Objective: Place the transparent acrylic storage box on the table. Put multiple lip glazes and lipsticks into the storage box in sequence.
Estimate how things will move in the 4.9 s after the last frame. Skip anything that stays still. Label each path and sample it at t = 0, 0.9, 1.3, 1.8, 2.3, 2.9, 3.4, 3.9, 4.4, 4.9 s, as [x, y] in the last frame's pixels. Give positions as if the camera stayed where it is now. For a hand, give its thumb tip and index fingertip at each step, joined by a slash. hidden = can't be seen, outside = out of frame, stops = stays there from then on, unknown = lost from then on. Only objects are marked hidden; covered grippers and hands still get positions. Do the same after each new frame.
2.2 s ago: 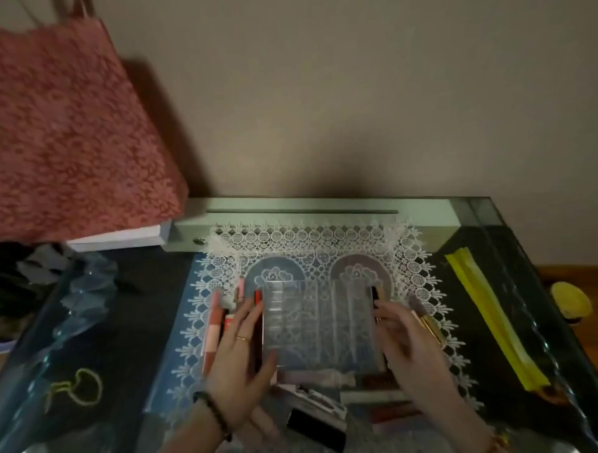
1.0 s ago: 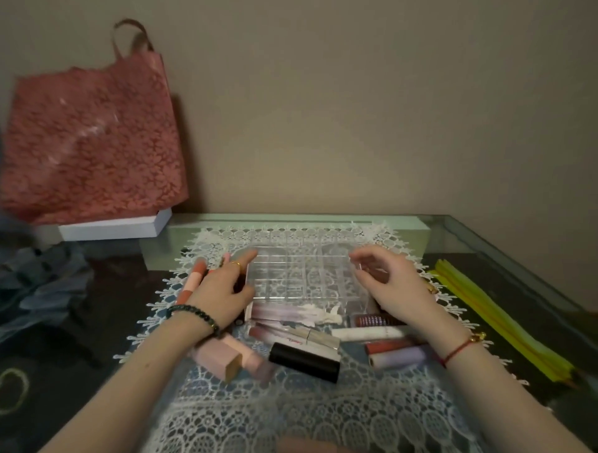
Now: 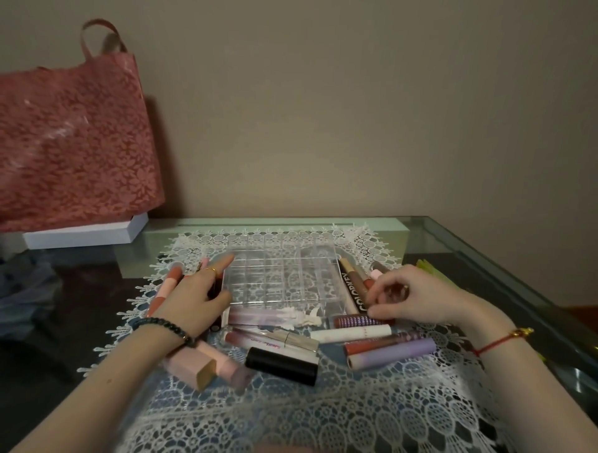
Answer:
nude lip gloss with beige cap: [357, 283] [354, 273] [363, 204] [250, 185] [238, 198] [237, 222] stops
left hand: [229, 284]/[238, 244] [229, 282]/[236, 243] [227, 268]/[231, 240] [243, 224]/[242, 209] [238, 226]/[237, 217] [239, 239]/[240, 227] [237, 241]/[237, 229] [237, 239]/[238, 224] [192, 235]/[192, 219] [217, 261]/[217, 249]
right hand: [364, 311]/[363, 308] [353, 279]/[370, 281] [361, 221]/[361, 228] [244, 201]/[248, 190] [231, 190]/[236, 183] [230, 216]/[232, 205] [231, 217]/[233, 208] [228, 222]/[231, 209] [246, 229]/[249, 211] [262, 254]/[256, 239]

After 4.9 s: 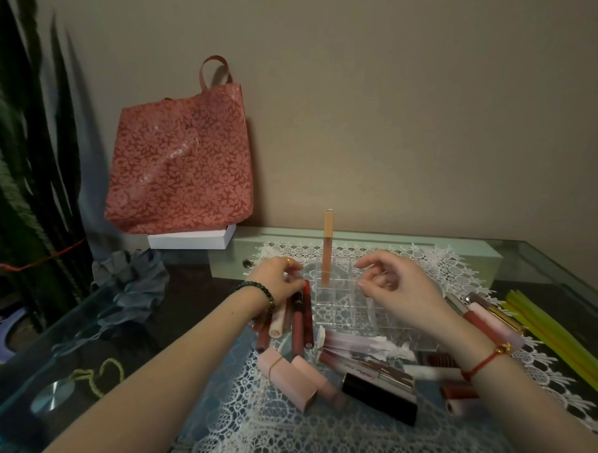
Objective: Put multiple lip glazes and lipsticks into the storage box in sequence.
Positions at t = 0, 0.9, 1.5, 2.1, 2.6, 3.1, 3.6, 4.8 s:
red lip glaze tube: [307, 315] [308, 311] [310, 258] [362, 225] [364, 218] [350, 242] [352, 245] [357, 247]
left hand: [305, 278]/[303, 265] [319, 279]/[312, 276] [307, 229]/[300, 202] [355, 199]/[346, 167] [340, 234]/[321, 198] [346, 253]/[330, 221] [350, 253]/[335, 222] [344, 251]/[331, 223]
right hand: [356, 281]/[352, 265] [380, 278]/[374, 267] [360, 261]/[357, 247] [343, 212]/[349, 187] [352, 205]/[354, 174] [342, 227]/[340, 204] [343, 230]/[341, 206] [346, 229]/[347, 209]

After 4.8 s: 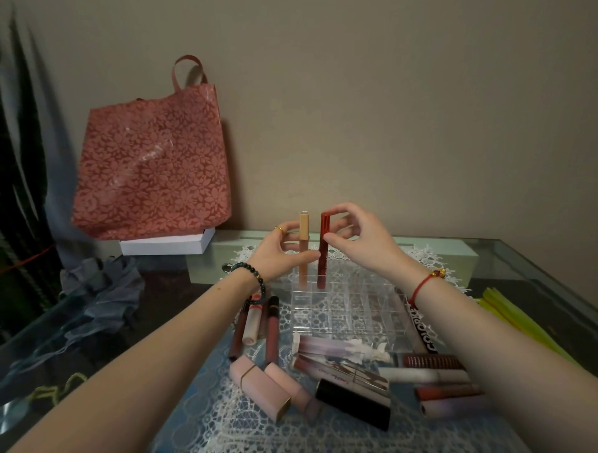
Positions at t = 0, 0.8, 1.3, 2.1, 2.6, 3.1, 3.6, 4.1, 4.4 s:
black Colorkey lip glaze tube: [419, 324] [419, 324] [419, 324] [434, 310] [377, 236] [355, 225] [360, 206] [346, 235] [343, 244]
left hand: [320, 254]/[308, 225] [304, 256]/[295, 225] [334, 302]/[329, 263] [319, 289]/[320, 259] [357, 269]/[352, 247] [356, 257]/[350, 246] [345, 171]/[340, 156] [355, 197]/[353, 195] [349, 205]/[348, 200]
right hand: [321, 231]/[322, 211] [423, 274]/[424, 249] [409, 315]/[407, 297] [412, 309]/[422, 300] [365, 241]/[373, 227] [348, 213]/[353, 197] [352, 186]/[359, 169] [337, 219]/[342, 203] [334, 228]/[338, 211]

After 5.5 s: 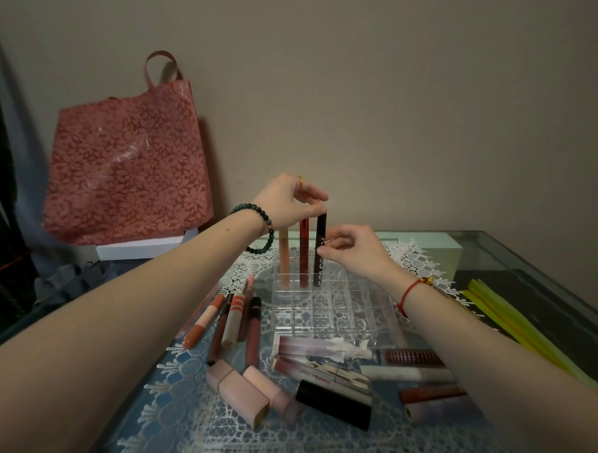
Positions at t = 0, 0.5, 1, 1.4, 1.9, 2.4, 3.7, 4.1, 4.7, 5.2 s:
pink lip gloss with charm: [247, 305] [247, 305] [247, 305] [247, 305] [247, 305] [247, 305] [248, 306] [239, 281] [242, 286] [258, 280]
left hand: [327, 206]/[329, 199] [326, 208]/[328, 200] [326, 209]/[330, 201] [327, 210]/[331, 203] [323, 209]/[326, 198] [256, 205]/[247, 172] [255, 282]/[258, 265] [244, 251]/[245, 216] [244, 245]/[252, 233] [268, 240]/[270, 223]
right hand: [313, 248]/[319, 236] [314, 250]/[318, 238] [312, 250]/[316, 237] [314, 252]/[319, 240] [315, 253]/[318, 237] [344, 244]/[356, 211] [349, 299]/[344, 278] [350, 295]/[347, 276] [312, 289]/[308, 268] [259, 278]/[266, 249]

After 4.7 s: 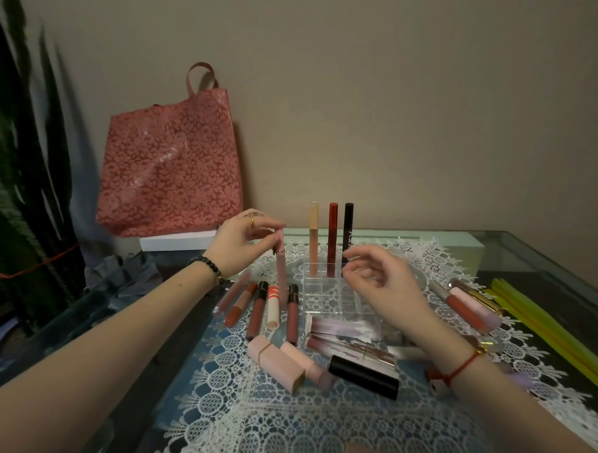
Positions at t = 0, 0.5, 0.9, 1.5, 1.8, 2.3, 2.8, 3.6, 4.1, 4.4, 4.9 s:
pink lip gloss with charm: [281, 267] [299, 260] [339, 233] [372, 221] [369, 234] [365, 239] stops
left hand: [279, 234]/[287, 223] [304, 228]/[306, 213] [345, 190]/[343, 171] [304, 261]/[294, 241] [305, 274]/[302, 256] [305, 275]/[303, 260] [306, 276]/[304, 260] [304, 276]/[304, 261] [294, 269]/[294, 254] [262, 273]/[263, 257] [303, 313]/[305, 301]
right hand: [342, 273]/[339, 254] [295, 262]/[301, 237] [331, 212]/[334, 198] [367, 210]/[368, 194] [363, 221]/[364, 207] [359, 226]/[360, 210] [358, 227]/[359, 211] [378, 230]/[380, 208] [405, 258]/[407, 230] [370, 283]/[369, 252] [347, 331]/[341, 312]

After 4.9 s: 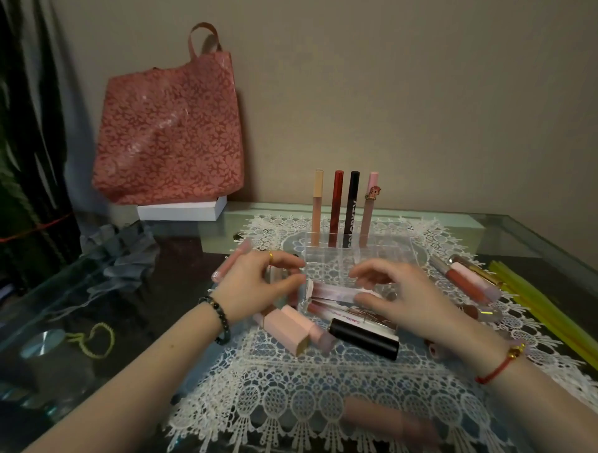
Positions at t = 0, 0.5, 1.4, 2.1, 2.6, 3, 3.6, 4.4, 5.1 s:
lilac lip gloss with white sculpted cap: [344, 295] [345, 293] [382, 238] [416, 188] [397, 195] [387, 210] [384, 214] stops
left hand: [305, 278]/[307, 266] [317, 295]/[319, 277] [348, 263]/[345, 243] [316, 253]/[311, 230] [311, 268]/[307, 246] [310, 270]/[307, 248] [309, 269]/[308, 251] [304, 265]/[303, 250] [327, 313]/[325, 303]
right hand: [348, 296]/[344, 275] [351, 302]/[341, 278] [417, 247]/[417, 215] [429, 173]/[437, 158] [404, 178]/[399, 160] [393, 192]/[385, 176] [384, 198]/[383, 173] [415, 196]/[418, 157] [359, 339]/[347, 312]

